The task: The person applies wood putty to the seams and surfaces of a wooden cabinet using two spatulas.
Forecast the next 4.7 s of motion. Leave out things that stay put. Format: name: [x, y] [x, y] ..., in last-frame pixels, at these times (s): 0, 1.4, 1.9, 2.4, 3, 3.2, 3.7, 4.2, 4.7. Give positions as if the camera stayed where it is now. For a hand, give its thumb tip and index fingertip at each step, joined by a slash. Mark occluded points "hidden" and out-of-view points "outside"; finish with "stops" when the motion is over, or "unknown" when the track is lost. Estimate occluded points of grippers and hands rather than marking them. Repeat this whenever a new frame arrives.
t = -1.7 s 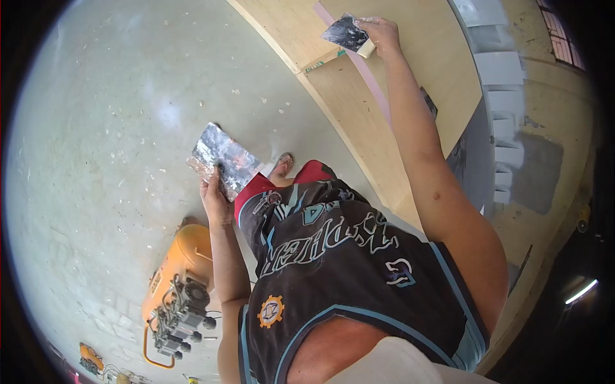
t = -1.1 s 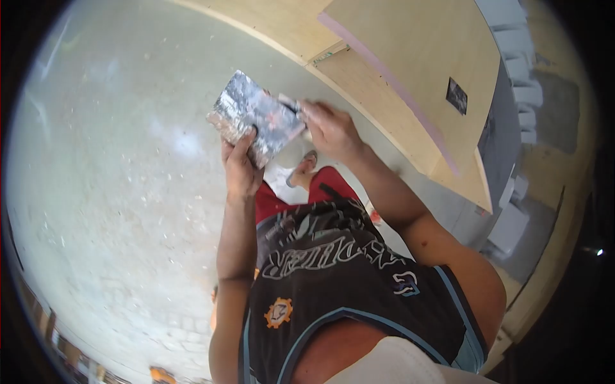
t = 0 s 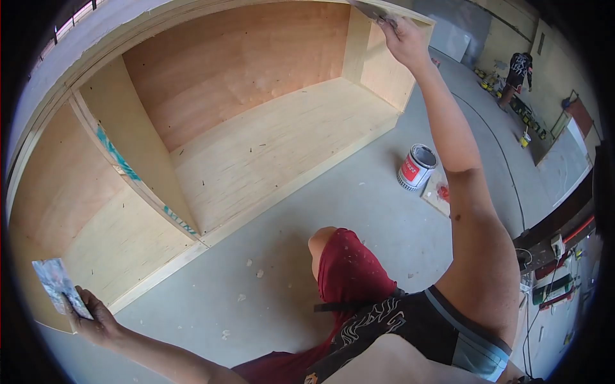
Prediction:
large putty-stained metal spatula: [60, 288] hidden hidden hidden [65, 336] [63, 325] [63, 301] [60, 297] [61, 285]
dark spatula with pale handle: [371, 12] [103, 47] hidden hidden [47, 304] [97, 318] [207, 222] [429, 29] [304, 70]
right hand: [382, 23]/[382, 15] [113, 54]/[120, 43] [32, 136]/[41, 125] unknown

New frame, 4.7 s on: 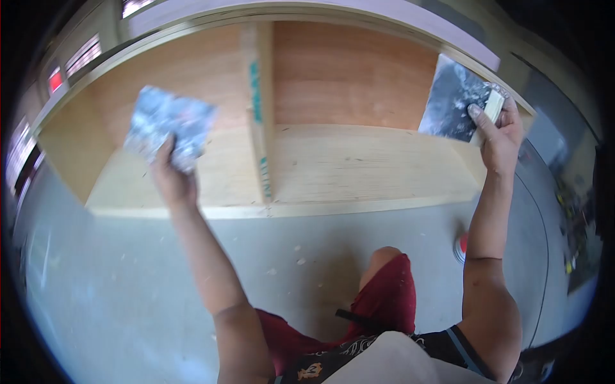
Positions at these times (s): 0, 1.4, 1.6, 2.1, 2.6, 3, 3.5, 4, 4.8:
large putty-stained metal spatula: [171, 127] [208, 139] [227, 174] [225, 142] [253, 141] [286, 169] [289, 164] [300, 167] [310, 170]
dark spatula with pale handle: [459, 101] [272, 117] [273, 108] [251, 186] [330, 132] [317, 167] [343, 181] [343, 166] [347, 171]
left hand: [168, 139]/[160, 124] [214, 157]/[204, 128] [220, 164]/[231, 147] [214, 137]/[233, 142] [240, 139]/[241, 127] [285, 170]/[277, 159] [281, 169]/[272, 160] [294, 169]/[292, 162] [308, 175]/[306, 165]
right hand: [474, 105]/[483, 82] [278, 109]/[287, 82] [286, 97]/[286, 79] [252, 173]/[244, 163] [342, 142]/[345, 130] [341, 180]/[323, 167] [353, 175]/[351, 168] [351, 167]/[349, 160] [355, 168]/[351, 162]

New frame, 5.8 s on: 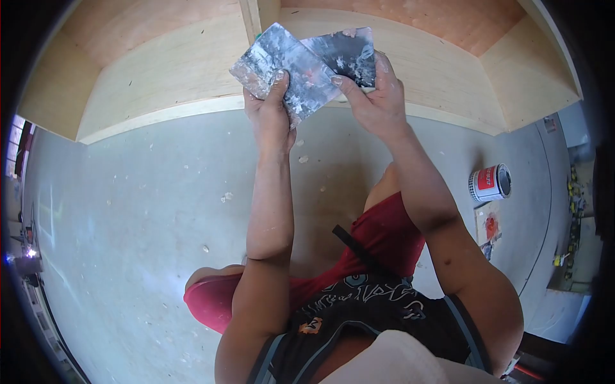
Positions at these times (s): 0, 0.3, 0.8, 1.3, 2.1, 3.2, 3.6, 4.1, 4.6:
large putty-stained metal spatula: [285, 73] [278, 77] [275, 69] [263, 100] [415, 105] [276, 367] hidden hidden hidden
dark spatula with pale handle: [344, 58] [332, 99] [329, 104] [433, 198] [435, 115] [358, 339] hidden hidden hidden
left hand: [284, 75]/[269, 62] [279, 83]/[262, 69] [263, 80]/[269, 69] [260, 96]/[259, 88] [420, 102]/[418, 83] [155, 255]/[241, 296] unknown
right hand: [347, 75]/[357, 51] [331, 105]/[328, 85] [338, 89]/[336, 81] [438, 192]/[438, 188] [459, 135]/[458, 124] [572, 126]/[565, 129] unknown

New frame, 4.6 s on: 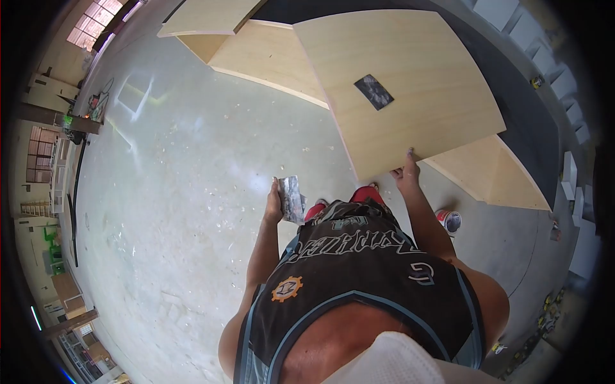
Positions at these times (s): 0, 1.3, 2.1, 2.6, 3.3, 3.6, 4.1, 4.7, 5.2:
large putty-stained metal spatula: [290, 199] [231, 114] [342, 164] [358, 174] [427, 116] stops
dark spatula with pale handle: hidden [228, 133] [343, 178] [375, 194] [431, 137] stops
plywood panel with pink puttied edge: [399, 86] [366, 82] [408, 66] stops
black sandpaper piece: [374, 92] [374, 92] [374, 92] [374, 92] [376, 93] [392, 167] [425, 154] [456, 179] [422, 157]
left hand: [274, 177]/[292, 182] [264, 94]/[279, 102] [349, 155]/[353, 162] [355, 168]/[366, 171] [353, 90]/[367, 88] [358, 141]/[375, 141] [418, 125]/[439, 122] stops
right hand: [409, 150]/[400, 152] [375, 147]/[376, 146] [323, 183]/[331, 174] [355, 206]/[361, 200] [375, 147]/[387, 149] [387, 162]/[401, 171] [421, 147]/[427, 166] [450, 171]/[456, 185] [408, 142]/[423, 156]

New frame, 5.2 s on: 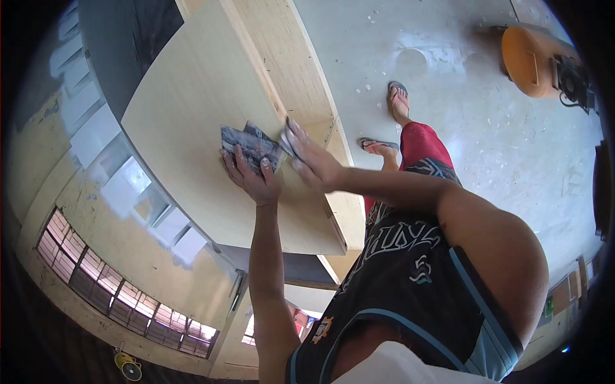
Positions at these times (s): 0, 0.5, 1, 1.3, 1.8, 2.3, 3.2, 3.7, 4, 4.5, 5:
large putty-stained metal spatula: [250, 150] [250, 150] [250, 150] [250, 150] [250, 150] [250, 150] [246, 141] [236, 125] [244, 135] [245, 152] [246, 152]
dark spatula with pale handle: [258, 132] [258, 132] hidden hidden hidden hidden [264, 132] [259, 125] [267, 135] [272, 152] [271, 150]
black sandpaper piece: [289, 139] [314, 189] [330, 222] [320, 208] [366, 245] [364, 261] [314, 242] stops
left hand: [266, 159]/[237, 147] [265, 161]/[239, 149] [288, 224]/[268, 220] [288, 225]/[269, 222] [287, 225]/[269, 220] [286, 227]/[267, 225] [269, 135]/[223, 131] [252, 131]/[204, 136] [268, 133]/[214, 128] [267, 156]/[216, 144] [263, 151]/[233, 136]
right hand: [294, 161]/[285, 130] [273, 73]/[248, 40] [337, 223]/[327, 214] [324, 207]/[318, 194] [377, 249]/[365, 237] [381, 257]/[363, 253] [507, 219]/[520, 182] outside unknown

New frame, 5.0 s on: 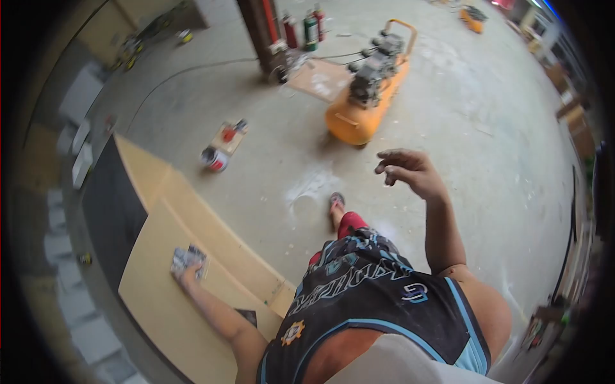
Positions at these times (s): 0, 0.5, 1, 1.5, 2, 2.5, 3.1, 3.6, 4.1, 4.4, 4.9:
large putty-stained metal spatula: [186, 263] [187, 264] [238, 108] [255, 81] [250, 64] [273, 45] [258, 44] [257, 44] [266, 71] [256, 76] [247, 66]
dark spatula with pale handle: [197, 255] [198, 254] [264, 99] [276, 87] [288, 65] [292, 70] [297, 58] [271, 78] [271, 87] [268, 100] [253, 97]
left hand: [195, 260]/[178, 257] [226, 305]/[209, 304] [245, 119]/[233, 113] [248, 93]/[260, 87] [241, 81]/[250, 76] [269, 49]/[281, 37] [254, 48]/[270, 35] [252, 54]/[261, 39] [254, 65]/[257, 61] [249, 65]/[277, 66] [247, 50]/[265, 50]
right hand: [388, 169]/[381, 156] [318, 152]/[311, 148] [273, 110]/[268, 114] [279, 81]/[284, 69] [281, 58]/[299, 43] [284, 70]/[298, 57] [291, 53]/[308, 43] [265, 74]/[281, 65] [278, 71]/[282, 74] [265, 88]/[277, 83] [252, 82]/[257, 84]

